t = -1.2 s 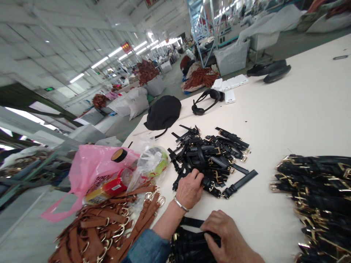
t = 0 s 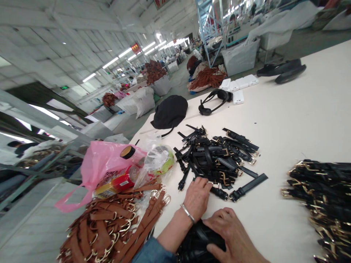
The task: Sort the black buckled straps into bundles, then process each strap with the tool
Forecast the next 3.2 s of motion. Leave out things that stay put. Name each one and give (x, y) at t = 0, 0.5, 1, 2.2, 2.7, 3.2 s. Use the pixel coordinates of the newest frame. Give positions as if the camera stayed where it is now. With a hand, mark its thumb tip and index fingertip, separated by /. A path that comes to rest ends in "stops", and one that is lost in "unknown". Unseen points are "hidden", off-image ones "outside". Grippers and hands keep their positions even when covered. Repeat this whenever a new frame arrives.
black strap with gold buckle: (218, 192) (227, 192) (253, 167) hidden hidden hidden
black strap with gold buckle: (248, 187) (248, 187) (248, 187) (206, 216) stops
black strap with gold buckle: (184, 178) (184, 178) (184, 178) (186, 170) (172, 159) (170, 167)
left hand: (206, 196)/(213, 190) (214, 192)/(221, 192) (254, 188)/(251, 189) (185, 179)/(186, 167) (180, 161)/(177, 158) (177, 172)/(175, 165)
right hand: (210, 248)/(205, 230) (212, 245)/(205, 230) (212, 247)/(201, 222) (218, 222)/(210, 211) stops

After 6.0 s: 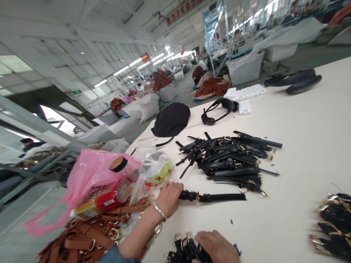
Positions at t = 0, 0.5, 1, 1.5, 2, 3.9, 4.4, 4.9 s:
black strap with gold buckle: (188, 195) (204, 224) (213, 243) (204, 238) hidden hidden hidden hidden
black strap with gold buckle: (222, 197) (222, 197) (234, 205) (234, 184) (263, 186) hidden hidden hidden
black strap with gold buckle: hidden hidden hidden hidden hidden (239, 189) (210, 196) hidden
left hand: (185, 197)/(184, 192) (214, 247)/(210, 214) (221, 215)/(219, 198) (231, 188)/(234, 184) (248, 193)/(249, 189) (241, 193)/(240, 186) (210, 203)/(219, 202) (220, 188)/(221, 184)

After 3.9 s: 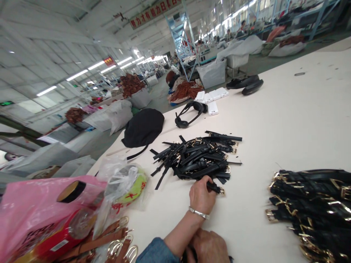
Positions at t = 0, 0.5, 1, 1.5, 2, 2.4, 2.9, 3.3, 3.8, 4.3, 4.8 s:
black strap with gold buckle: (213, 187) (187, 201) hidden hidden hidden hidden hidden hidden hidden hidden hidden
black strap with gold buckle: hidden (197, 181) (200, 185) (197, 213) (184, 239) hidden hidden hidden hidden hidden hidden
black strap with gold buckle: hidden hidden hidden hidden (189, 174) (191, 172) (190, 169) (215, 165) (213, 177) (195, 226) hidden
left hand: (215, 190)/(214, 184) (188, 209)/(196, 206) (196, 191)/(198, 186) (189, 217)/(194, 205) (184, 244)/(192, 233) (197, 180)/(203, 172) (200, 182)/(200, 185) (210, 175)/(213, 173) (215, 185)/(209, 190) unknown

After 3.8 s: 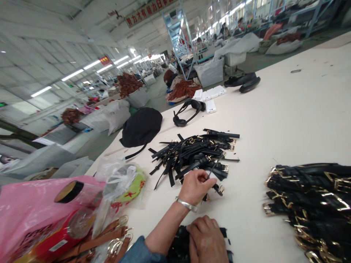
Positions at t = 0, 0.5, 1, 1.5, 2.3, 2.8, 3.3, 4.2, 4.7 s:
black strap with gold buckle: (211, 173) (193, 221) hidden hidden hidden hidden hidden hidden hidden
black strap with gold buckle: (179, 172) (179, 172) (179, 171) (203, 176) hidden hidden hidden hidden hidden
black strap with gold buckle: hidden (213, 192) (213, 192) (213, 192) (205, 200) hidden hidden hidden hidden
black strap with gold buckle: hidden hidden hidden (167, 188) (167, 188) (182, 178) hidden hidden hidden
black strap with gold buckle: hidden hidden hidden hidden (214, 166) (214, 166) (214, 166) (214, 166) (209, 178)
right hand: (192, 237)/(187, 233) (195, 235)/(186, 221) (195, 229)/(190, 223) (196, 229)/(191, 227) (198, 230)/(191, 221) (200, 234)/(190, 221) (198, 233)/(190, 219) (193, 232)/(189, 218) (192, 230)/(189, 216)

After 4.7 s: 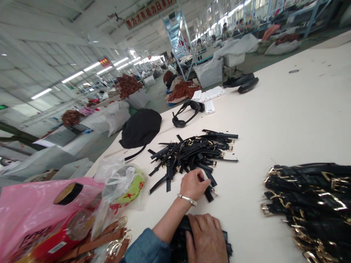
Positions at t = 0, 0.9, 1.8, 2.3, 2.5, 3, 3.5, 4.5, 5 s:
black strap with gold buckle: (207, 178) (205, 179) (206, 209) hidden hidden hidden hidden hidden hidden
black strap with gold buckle: hidden hidden (179, 184) (177, 184) (167, 177) (133, 234) outside hidden hidden
left hand: (205, 181)/(203, 181) (196, 187)/(197, 185) (193, 223)/(195, 211) (170, 190)/(173, 186) (163, 186)/(166, 179) (147, 228)/(148, 222) outside (161, 260)/(168, 244) outside
right hand: (191, 231)/(187, 217) (191, 231)/(187, 218) (196, 231)/(189, 212) (195, 228)/(190, 214) (194, 228)/(190, 214) (195, 229)/(192, 215) (192, 236)/(192, 218) outside unknown

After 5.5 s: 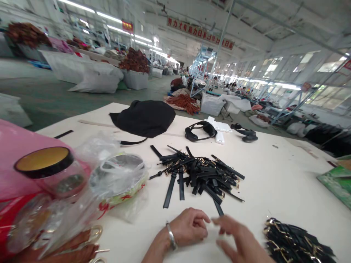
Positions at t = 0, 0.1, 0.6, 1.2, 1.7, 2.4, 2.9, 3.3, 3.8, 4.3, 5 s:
handful of black buckled straps: hidden hidden (225, 172) (221, 200) (199, 235) outside outside hidden hidden hidden hidden
black strap with gold buckle: hidden hidden hidden hidden (197, 201) (196, 201) (195, 225) hidden hidden hidden hidden
black strap with gold buckle: hidden hidden hidden hidden hidden hidden hidden hidden hidden (218, 171) (211, 176)
left hand: (207, 239)/(211, 230) (204, 238)/(208, 226) (200, 214)/(201, 203) (191, 213)/(194, 189) (179, 249)/(188, 228) (187, 224)/(190, 214) (179, 196)/(178, 189) (181, 196)/(180, 191) (180, 196)/(179, 191) (180, 196)/(179, 191) (192, 213)/(194, 191)
right hand: (221, 234)/(212, 220) (223, 195)/(215, 180) (227, 172)/(228, 173) (224, 196)/(226, 196) (205, 236)/(203, 234) (203, 197)/(205, 196) (202, 231)/(193, 232) unknown

